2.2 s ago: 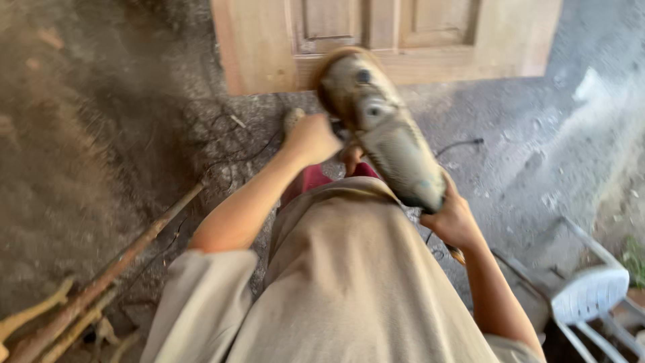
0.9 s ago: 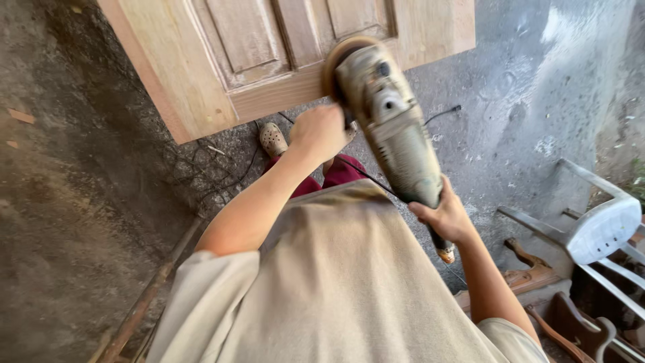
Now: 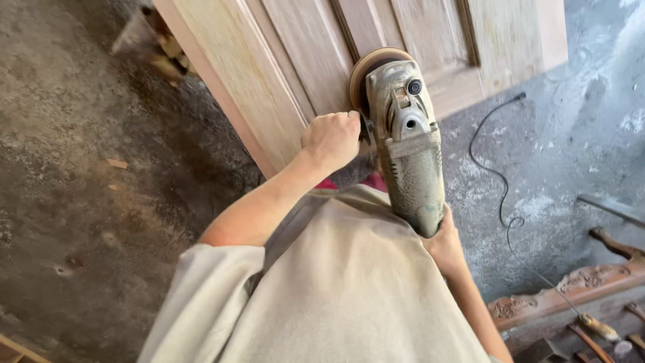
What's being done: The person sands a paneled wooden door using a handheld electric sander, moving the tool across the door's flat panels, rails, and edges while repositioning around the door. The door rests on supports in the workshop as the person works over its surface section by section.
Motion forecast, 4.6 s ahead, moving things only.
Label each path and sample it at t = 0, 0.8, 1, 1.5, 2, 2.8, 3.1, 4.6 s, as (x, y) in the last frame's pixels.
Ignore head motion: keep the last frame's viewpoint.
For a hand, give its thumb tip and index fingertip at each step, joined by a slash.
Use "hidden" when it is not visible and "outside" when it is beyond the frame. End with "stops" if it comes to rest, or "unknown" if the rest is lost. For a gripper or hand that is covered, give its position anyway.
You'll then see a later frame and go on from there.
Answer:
handheld electric disc sander: (408, 149) (409, 184) (409, 200) (356, 52) outside (397, 213) (393, 216) outside
left hand: (349, 120)/(348, 126) (358, 140)/(356, 142) (366, 151)/(364, 153) (292, 22)/(293, 21) outside (359, 166)/(356, 166) (358, 164)/(356, 165) outside
right hand: (404, 229)/(438, 196) (387, 250)/(416, 236) (380, 260)/(409, 245) (343, 147)/(375, 129) (348, 97)/(384, 79) (364, 269)/(395, 255) (359, 269)/(386, 254) (364, 82)/(394, 63)

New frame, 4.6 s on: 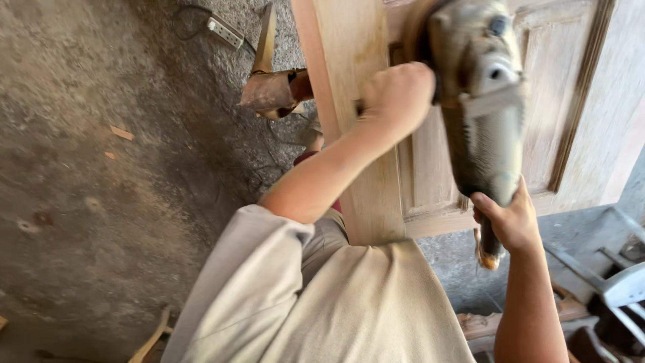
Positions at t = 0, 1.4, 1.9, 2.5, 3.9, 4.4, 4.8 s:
handheld electric disc sander: (486, 115) (487, 133) (356, 234) (268, 266) (196, 4) outside outside
left hand: (411, 87)/(411, 90) (430, 96)/(430, 92) (310, 241)/(301, 233) (231, 283)/(224, 279) outside outside outside
right hand: (474, 196)/(494, 178) (456, 224)/(493, 191) (386, 293)/(408, 250) (330, 304)/(329, 257) (184, 110)/(248, 101) outside outside

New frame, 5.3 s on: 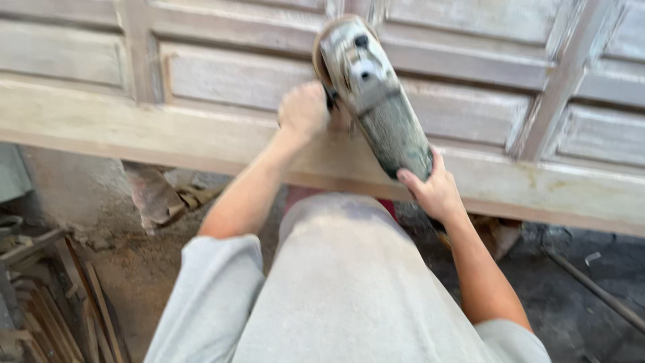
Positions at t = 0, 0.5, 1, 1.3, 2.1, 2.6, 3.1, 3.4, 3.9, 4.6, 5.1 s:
handheld electric disc sander: (379, 106) (365, 132) (476, 140) (577, 167) (385, 110) (462, 136) (575, 166) (583, 160) (420, 111) (393, 202) (410, 100)
left hand: (323, 108)/(319, 110) (319, 121)/(317, 123) (429, 120)/(425, 121) (523, 132)/(516, 135) (336, 97)/(335, 103) (399, 116)/(397, 116) (531, 128)/(528, 130) (527, 127)/(524, 131) (363, 110)/(362, 113) (340, 199)/(338, 194) (342, 112)/(342, 111)
right hand: (403, 179)/(431, 154) (388, 199)/(420, 175) (475, 210)/(502, 192) (550, 230)/(559, 223) (409, 180)/(434, 150) (465, 206)/(492, 185) (549, 230)/(563, 220) (552, 230)/(557, 219) (445, 183)/(462, 159) (433, 255)/(450, 212) (444, 169)/(459, 142)

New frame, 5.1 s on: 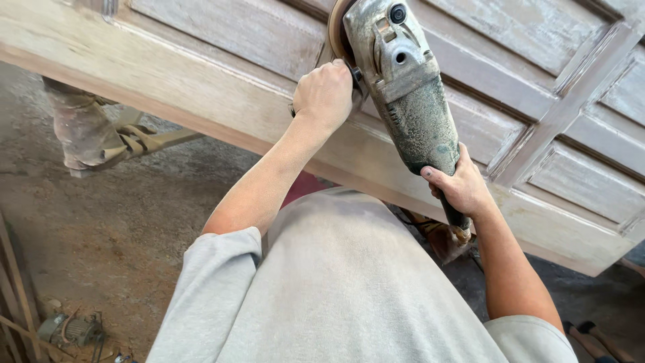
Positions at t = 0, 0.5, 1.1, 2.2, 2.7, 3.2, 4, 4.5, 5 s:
handheld electric disc sander: (409, 91) (441, 20) (431, 22) (378, 159) (391, 130) (296, 36) (291, 47) (403, 120) (318, 62)
left hand: (334, 83)/(334, 82) (360, 1)/(360, 6) outside/(352, 2) (319, 152)/(318, 146) (328, 121)/(328, 122) (228, 14)/(230, 25) (214, 21)/(216, 29) (350, 82)/(348, 83) (253, 43)/(255, 47)
right hand: (424, 172)/(443, 148) (434, 118)/(451, 105) (419, 126)/(441, 112) (400, 226)/(428, 192) (408, 203)/(432, 174) (308, 127)/(339, 108) (304, 137)/(351, 111) (392, 193)/(413, 180) (332, 146)/(362, 122)

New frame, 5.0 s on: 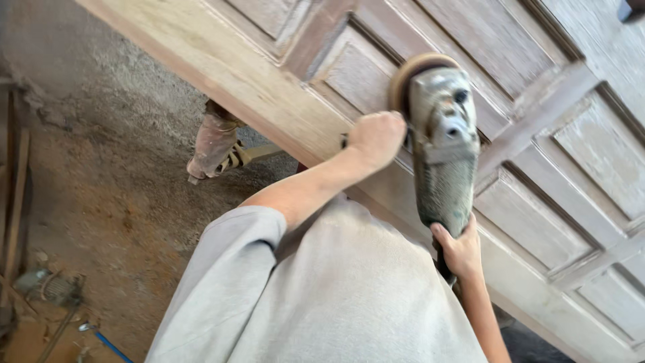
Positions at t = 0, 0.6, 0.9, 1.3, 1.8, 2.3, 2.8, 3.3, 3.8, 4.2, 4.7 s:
handheld electric disc sander: (446, 157) (337, 136) (361, 115) (354, 107) (350, 130) (421, 84) (392, 108) (393, 105) (338, 135) (337, 130) (338, 124)
left hand: (400, 129)/(397, 130) (283, 120)/(282, 116) (285, 117)/(287, 114) (287, 112)/(287, 110) (299, 125)/(299, 121) (343, 83)/(343, 85) (326, 108)/(325, 105) (321, 114)/(322, 113) (285, 144)/(281, 133) (286, 124)/(282, 120) (292, 111)/(289, 108)
right hand: (435, 225)/(458, 208) (368, 201)/(406, 166) (380, 192)/(418, 163) (377, 186)/(415, 157) (385, 199)/(422, 162) (437, 169)/(466, 143) (421, 182)/(461, 146) (422, 181)/(455, 148) (376, 199)/(409, 159) (374, 194)/(405, 154) (376, 191)/(409, 153)

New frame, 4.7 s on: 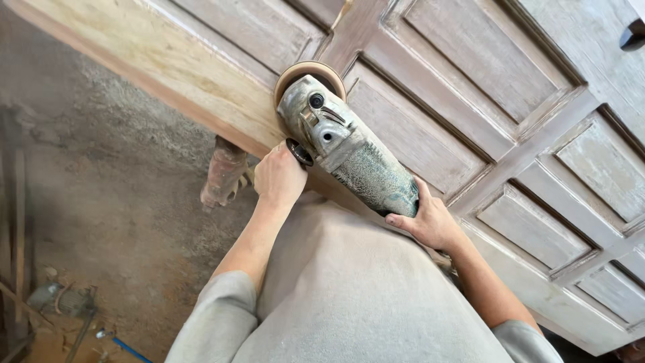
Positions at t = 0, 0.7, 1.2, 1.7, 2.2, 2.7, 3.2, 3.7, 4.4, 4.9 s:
handheld electric disc sander: (348, 153) (407, 76) (416, 61) (334, 162) (382, 104) outside (563, 145) (567, 122) (587, 76) (584, 93)
left hand: (302, 144)/(299, 140) (348, 49)/(342, 47) (339, 55)/(339, 54) (293, 170)/(287, 164) (323, 109)/(321, 104) outside (535, 87)/(522, 92) (535, 74)/(527, 75) (524, 24)/(514, 29) (533, 32)/(524, 37)
right hand: (388, 217)/(416, 174) (429, 154)/(464, 117) (437, 148)/(462, 119) (382, 222)/(406, 175) (412, 181)/(445, 144) (468, 111)/(510, 82) (520, 216)/(554, 206) (513, 198)/(536, 189) (544, 169)/(581, 156) (521, 175)/(543, 167)

